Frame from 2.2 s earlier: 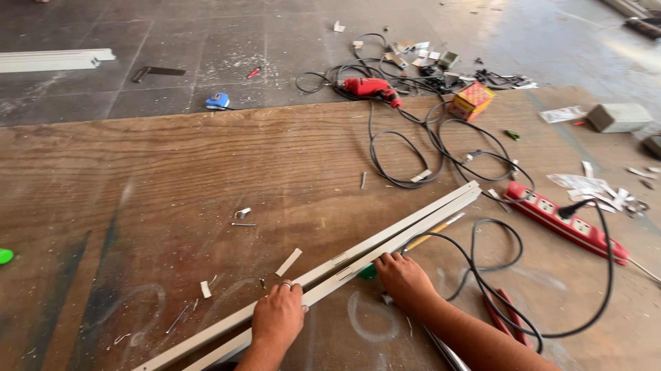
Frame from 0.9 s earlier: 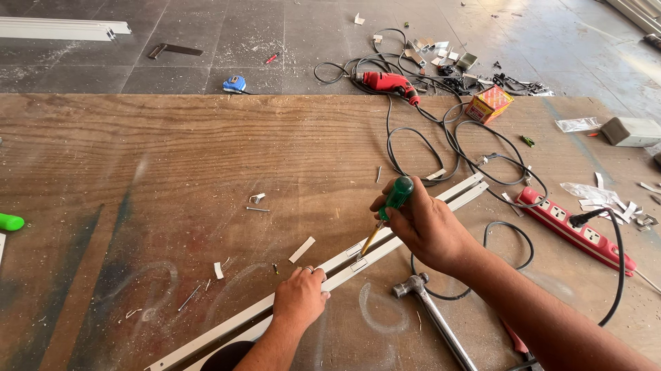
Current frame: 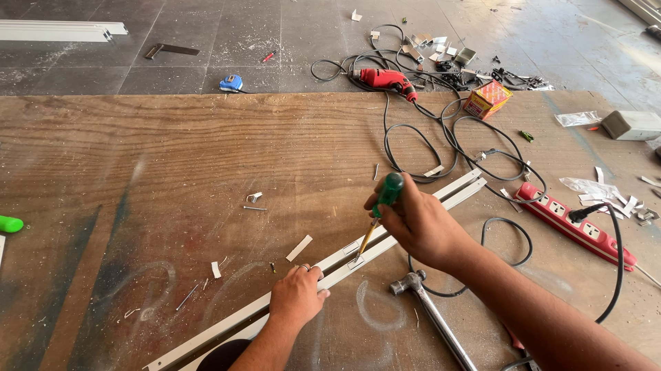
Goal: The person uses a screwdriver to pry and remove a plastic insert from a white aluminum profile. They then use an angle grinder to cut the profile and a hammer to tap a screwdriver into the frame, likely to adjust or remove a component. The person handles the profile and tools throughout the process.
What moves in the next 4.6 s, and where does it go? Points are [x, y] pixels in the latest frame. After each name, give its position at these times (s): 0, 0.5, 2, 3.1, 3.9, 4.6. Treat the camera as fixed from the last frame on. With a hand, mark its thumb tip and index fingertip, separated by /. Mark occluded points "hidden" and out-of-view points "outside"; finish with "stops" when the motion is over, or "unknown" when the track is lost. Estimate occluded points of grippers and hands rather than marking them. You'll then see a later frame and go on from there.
green-handled screwdriver: [378, 210] [363, 208] [384, 205] stops
ball-peen hammer: [438, 321] [438, 321] [554, 150] [512, 196] [522, 206] [543, 175]
left hand: [329, 293]/[318, 277] [387, 190]/[378, 164] [412, 196]/[398, 193] stops
right hand: [381, 210]/[381, 194] [365, 213]/[368, 198] [501, 177]/[524, 169] [487, 191]/[509, 186] [499, 196]/[517, 184] [490, 178]/[509, 166]

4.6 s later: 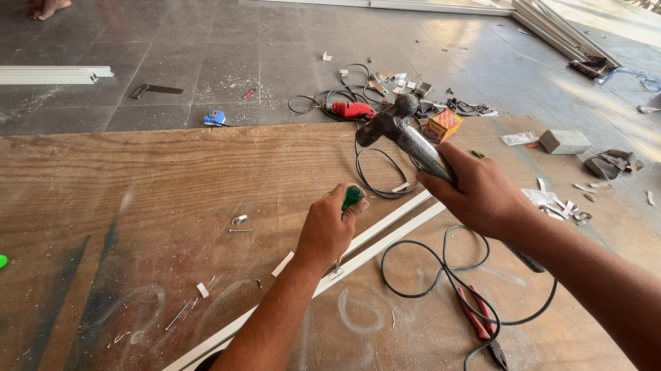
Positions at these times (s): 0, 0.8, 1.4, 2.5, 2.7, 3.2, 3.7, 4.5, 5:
ball-peen hammer: [446, 173] [443, 183] [448, 168] [418, 194] [434, 174] [432, 185] [459, 163] [445, 178] [449, 178]
right hand: [422, 181]/[437, 171] [418, 190]/[436, 184] [423, 181]/[443, 177] [414, 196]/[431, 187] [416, 190]/[436, 185] [413, 194]/[437, 192] [426, 175]/[450, 171] [433, 193]/[447, 187] [426, 187]/[446, 180]

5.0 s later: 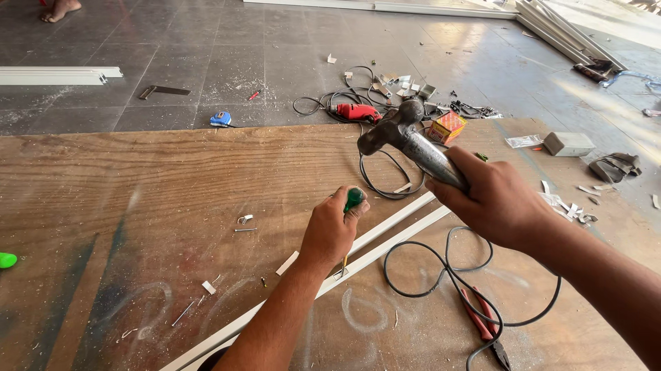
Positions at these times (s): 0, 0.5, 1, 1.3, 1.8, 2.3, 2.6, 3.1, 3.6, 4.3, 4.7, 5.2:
green-handled screwdriver: [352, 210] [358, 211] [354, 209] [357, 211] [359, 212] [358, 215] [359, 214] [366, 217] [362, 218] [362, 213] [359, 206] [339, 195]
ball-peen hammer: [450, 177] [437, 189] [436, 191] [440, 180] [466, 172] [451, 188] [437, 189] [440, 197] [449, 196] [437, 194] [444, 185] [427, 181]
left hand: [368, 202]/[361, 201] [376, 207]/[366, 200] [370, 204]/[362, 199] [373, 205]/[364, 200] [374, 209]/[368, 202] [376, 211]/[369, 202] [374, 211]/[368, 203] [379, 215]/[371, 208] [377, 215]/[368, 210] [376, 210]/[368, 203] [374, 202]/[364, 196] [353, 182]/[346, 179]
right hand: [428, 186]/[447, 179] [424, 210]/[443, 200] [421, 208]/[445, 201] [421, 195]/[443, 190] [439, 190]/[455, 190] [427, 198]/[451, 200] [420, 203]/[446, 203] [429, 212]/[448, 209] [435, 212]/[453, 207] [418, 206]/[439, 206] [419, 191]/[444, 193] [403, 187]/[428, 189]

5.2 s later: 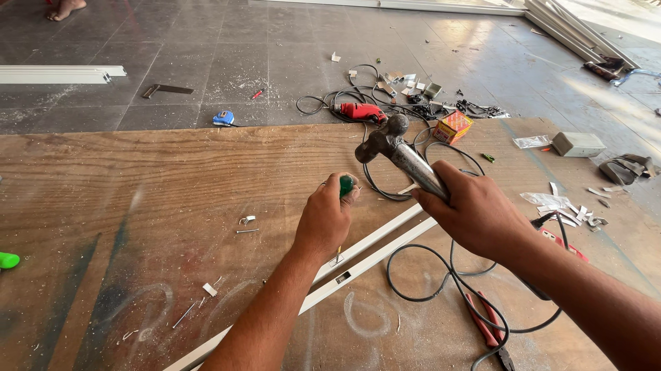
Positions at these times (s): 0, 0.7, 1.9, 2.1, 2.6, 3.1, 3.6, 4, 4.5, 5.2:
ball-peen hammer: [436, 188] [428, 191] [434, 167] [422, 171] [430, 186] [425, 191] [426, 188] [424, 184] [431, 160] [420, 196]
left hand: [359, 187]/[351, 183] [356, 188]/[350, 184] [362, 202]/[352, 191] [362, 199]/[353, 192] [359, 198]/[351, 189] [359, 196]/[351, 191] [359, 197]/[352, 193] [359, 200]/[348, 195] [354, 199]/[344, 190] [364, 204]/[356, 197]
right hand: [411, 194]/[436, 196] [410, 201]/[431, 200] [408, 178]/[428, 171] [404, 181]/[427, 177] [413, 196]/[434, 193] [411, 201]/[430, 198] [410, 198]/[433, 196] [411, 197]/[424, 184] [416, 178]/[432, 167] [416, 204]/[429, 182]

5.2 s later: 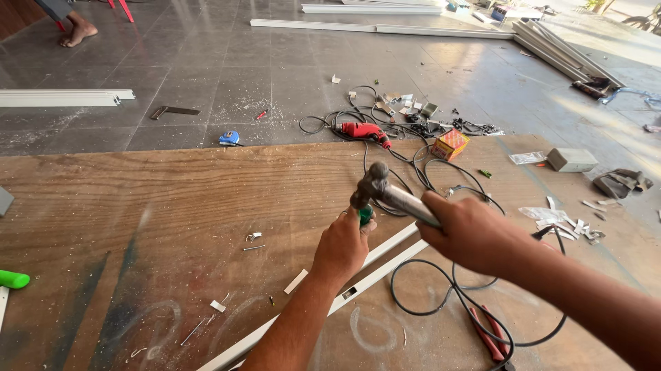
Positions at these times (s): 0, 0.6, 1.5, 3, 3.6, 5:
green-handled screwdriver: [362, 221] [358, 222] [354, 217] [353, 216] [356, 220] [264, 335]
ball-peen hammer: [426, 213] [444, 199] [441, 201] [444, 221] [437, 221] [430, 232]
white aluminum profile: [366, 261] [366, 261] [366, 261] [366, 261] [366, 261] [322, 278]
left hand: [372, 221]/[364, 214] [368, 218]/[361, 213] [365, 214]/[358, 208] [360, 214]/[358, 209] [365, 219]/[361, 213] [294, 298]/[291, 294]
right hand: [423, 221]/[434, 200] [425, 216]/[449, 214] [426, 211]/[450, 210] [439, 236]/[452, 230] [433, 234]/[446, 229] [426, 249]/[432, 235]

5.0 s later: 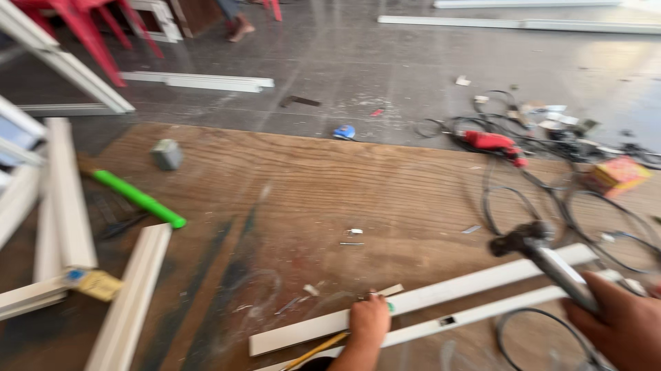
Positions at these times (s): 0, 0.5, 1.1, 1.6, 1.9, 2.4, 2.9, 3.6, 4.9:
green-handled screwdriver: [346, 334] [351, 343] [433, 257] [458, 269] [459, 271] [471, 266] [491, 267] [489, 262] [489, 270]
ball-peen hammer: [573, 285] [557, 298] [563, 295] [570, 299] [573, 300] [582, 298] [614, 267] [604, 259] [611, 300]
white aluminum profile: [426, 328] [427, 333] [448, 335] stops
white aluminum profile: [418, 298] [429, 318] [571, 331] stops
left hand: [381, 308]/[378, 302] [390, 331]/[388, 322] [453, 258]/[444, 252] [473, 262]/[464, 254] [479, 268]/[470, 256] [489, 270]/[482, 261] [510, 270]/[494, 257] [507, 268]/[494, 256] [506, 274]/[493, 259]
right hand: [563, 304]/[575, 289] [547, 309]/[568, 314] [553, 308]/[573, 310] [560, 311]/[577, 309] [564, 315]/[579, 313] [568, 308]/[589, 312] [602, 289]/[627, 279] [598, 284]/[615, 277] [600, 318]/[614, 303]

